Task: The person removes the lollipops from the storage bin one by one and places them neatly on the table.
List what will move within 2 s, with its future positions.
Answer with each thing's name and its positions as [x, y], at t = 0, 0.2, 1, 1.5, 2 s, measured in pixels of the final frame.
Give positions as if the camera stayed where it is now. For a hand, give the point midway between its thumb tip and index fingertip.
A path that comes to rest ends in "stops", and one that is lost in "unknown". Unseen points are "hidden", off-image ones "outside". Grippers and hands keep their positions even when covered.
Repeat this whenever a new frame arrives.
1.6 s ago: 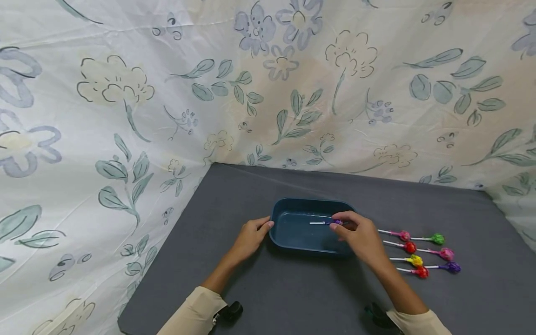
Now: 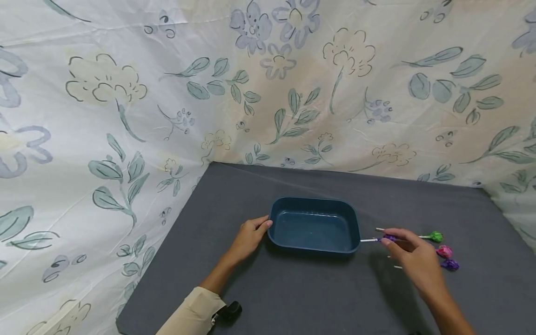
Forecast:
purple lollipop: [383, 239] [389, 243] [421, 265] [442, 277] [450, 283]
right hand: [385, 234] [391, 238] [428, 259] [449, 274] [464, 285]

